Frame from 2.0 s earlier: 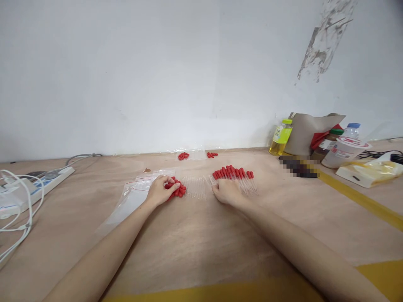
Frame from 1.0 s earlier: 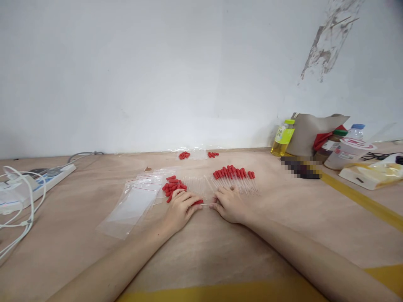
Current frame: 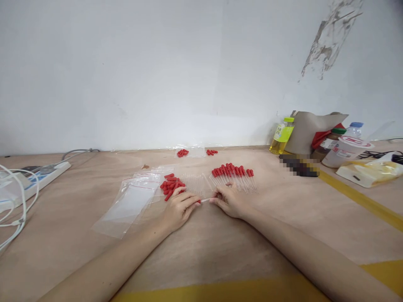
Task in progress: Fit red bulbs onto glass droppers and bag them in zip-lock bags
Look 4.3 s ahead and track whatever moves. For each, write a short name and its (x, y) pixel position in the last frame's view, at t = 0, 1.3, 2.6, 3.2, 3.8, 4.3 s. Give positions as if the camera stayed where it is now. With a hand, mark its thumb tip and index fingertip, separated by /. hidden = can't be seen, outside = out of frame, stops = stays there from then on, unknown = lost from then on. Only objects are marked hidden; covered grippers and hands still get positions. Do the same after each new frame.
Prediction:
glass dropper tube: (207, 200) (206, 204) (220, 183) hidden hidden hidden
red rubber bulb: hidden hidden hidden hidden (166, 174) (179, 168)
left hand: (199, 203)/(203, 201) (201, 207)/(203, 207) (187, 194)/(186, 187) (171, 177)/(171, 174) (171, 172)/(170, 170) (178, 172)/(182, 165)
right hand: (211, 199)/(214, 200) (208, 202)/(214, 210) (221, 175)/(225, 182) (213, 180)/(217, 184) (211, 180)/(214, 184) (223, 180)/(218, 176)

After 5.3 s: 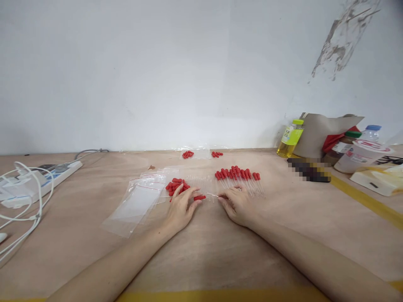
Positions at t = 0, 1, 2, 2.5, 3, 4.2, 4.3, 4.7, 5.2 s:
red rubber bulb: (200, 197) (204, 207) (231, 173) hidden hidden hidden hidden hidden hidden
glass dropper tube: (215, 196) (212, 205) (237, 187) hidden hidden hidden hidden hidden hidden
red rubber bulb: hidden hidden hidden hidden hidden (195, 190) (201, 196) (205, 202) (203, 202)
left hand: (199, 200)/(201, 190) (207, 209)/(209, 207) (196, 201)/(196, 184) (196, 203)/(196, 186) (191, 197)/(190, 184) (193, 195)/(199, 193) (192, 197)/(201, 193) (201, 207)/(208, 201) (205, 205)/(207, 202)
right hand: (222, 198)/(219, 200) (217, 204)/(215, 206) (232, 179)/(232, 184) (231, 175)/(235, 174) (218, 185)/(220, 187) (224, 192)/(220, 194) stops

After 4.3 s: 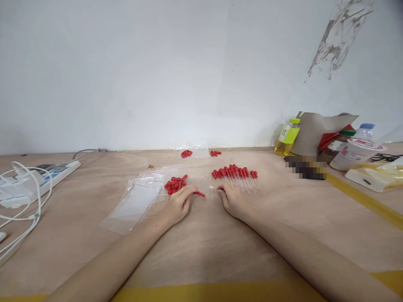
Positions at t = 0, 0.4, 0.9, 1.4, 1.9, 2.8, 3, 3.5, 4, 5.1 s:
red rubber bulb: (199, 194) (204, 200) (201, 200) (199, 195) (199, 194) (201, 203) (201, 203) (200, 199) (227, 173) hidden
glass dropper tube: (217, 189) (215, 190) (216, 190) (213, 192) (211, 194) (210, 202) (210, 203) (207, 199) (234, 185) hidden
left hand: (191, 195)/(199, 191) (199, 204)/(206, 198) (204, 203)/(206, 200) (197, 198)/(198, 201) (198, 196)/(201, 190) (203, 204)/(205, 204) (204, 206)/(206, 204) (201, 201)/(205, 200) (198, 201)/(202, 192) (198, 200)/(201, 197)
right hand: (222, 191)/(218, 193) (220, 192)/(217, 193) (220, 192)/(217, 194) (219, 194)/(217, 196) (218, 197)/(215, 199) (215, 200)/(211, 203) (212, 202)/(212, 206) (208, 202)/(209, 207) (229, 177)/(231, 181) (224, 179)/(228, 181)

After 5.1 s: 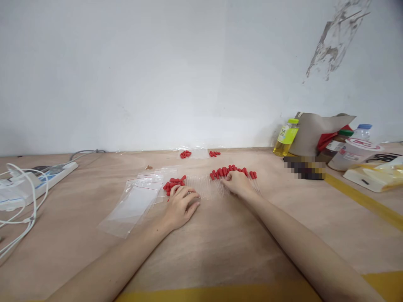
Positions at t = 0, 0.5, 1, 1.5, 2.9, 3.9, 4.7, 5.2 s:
red rubber bulb: hidden hidden hidden (179, 190) (191, 197) (199, 206) stops
glass dropper tube: hidden hidden hidden (209, 185) (211, 194) (208, 203) stops
left hand: (197, 202)/(200, 198) (198, 202)/(201, 201) (198, 202)/(201, 201) (184, 189)/(184, 185) (198, 199)/(194, 197) (203, 208)/(202, 208) stops
right hand: (223, 179)/(227, 182) (218, 181)/(224, 188) (221, 177)/(224, 183) (213, 186)/(215, 186) (217, 197)/(214, 197) (217, 201)/(209, 202) (211, 206)/(211, 210) (209, 203)/(209, 210)

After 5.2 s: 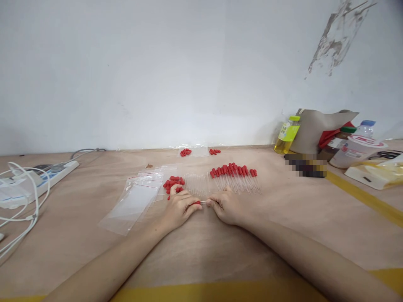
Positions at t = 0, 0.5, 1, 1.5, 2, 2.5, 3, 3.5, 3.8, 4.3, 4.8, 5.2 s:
red rubber bulb: (198, 202) (197, 204) (195, 203) (196, 205) (220, 173) hidden hidden hidden hidden hidden hidden hidden
glass dropper tube: (205, 202) (206, 203) (206, 201) (205, 204) (224, 186) hidden hidden hidden hidden hidden hidden hidden
red rubber bulb: hidden hidden hidden hidden hidden hidden hidden hidden (171, 173) (174, 169) (191, 190) (195, 192)
glass dropper tube: hidden hidden hidden hidden hidden hidden hidden (214, 175) (218, 185) (216, 189) (220, 187) (215, 190)
left hand: (202, 205)/(200, 206) (201, 206)/(200, 209) (202, 205)/(200, 206) (202, 207)/(201, 208) (195, 202)/(193, 200) (196, 204)/(194, 207) (197, 204)/(195, 207) (174, 178)/(176, 177) (177, 174)/(177, 175) (180, 172)/(176, 174) (191, 184)/(192, 185) (195, 192)/(195, 185)
right hand: (208, 201)/(208, 207) (212, 202)/(210, 204) (214, 203)/(213, 203) (211, 203)/(212, 209) (220, 182)/(225, 191) (217, 177)/(222, 182) (209, 179)/(212, 181) (219, 178)/(216, 176) (228, 188)/(220, 186) (227, 191)/(220, 190) (226, 189)/(221, 188) (220, 192)/(216, 192)

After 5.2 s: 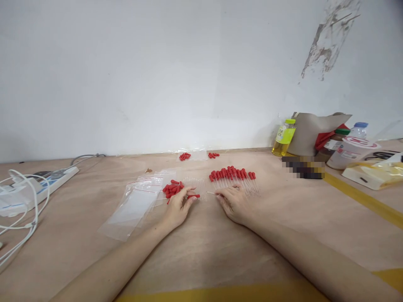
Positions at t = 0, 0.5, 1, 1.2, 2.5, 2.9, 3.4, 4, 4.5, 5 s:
red rubber bulb: (195, 196) (198, 199) (199, 205) (200, 206) (222, 175) hidden hidden hidden hidden hidden
glass dropper tube: (215, 194) (209, 199) (209, 204) (209, 205) (225, 187) hidden hidden hidden hidden hidden
red rubber bulb: hidden hidden hidden hidden hidden hidden hidden hidden (176, 181) (199, 198)
glass dropper tube: hidden hidden hidden hidden hidden hidden hidden (203, 187) (212, 177) (215, 193)
left hand: (195, 196)/(195, 189) (198, 200)/(201, 199) (201, 205)/(203, 207) (203, 208)/(204, 210) (198, 206)/(195, 211) (198, 207)/(200, 208) (198, 207)/(199, 209) (174, 175)/(172, 176) (177, 181)/(173, 180) (199, 200)/(201, 200)
right hand: (220, 196)/(215, 196) (216, 201)/(212, 201) (216, 203)/(213, 206) (218, 203)/(214, 207) (224, 180)/(227, 188) (215, 180)/(218, 183) (213, 180)/(218, 184) (205, 187)/(209, 190) (214, 179)/(215, 182) (223, 195)/(218, 195)

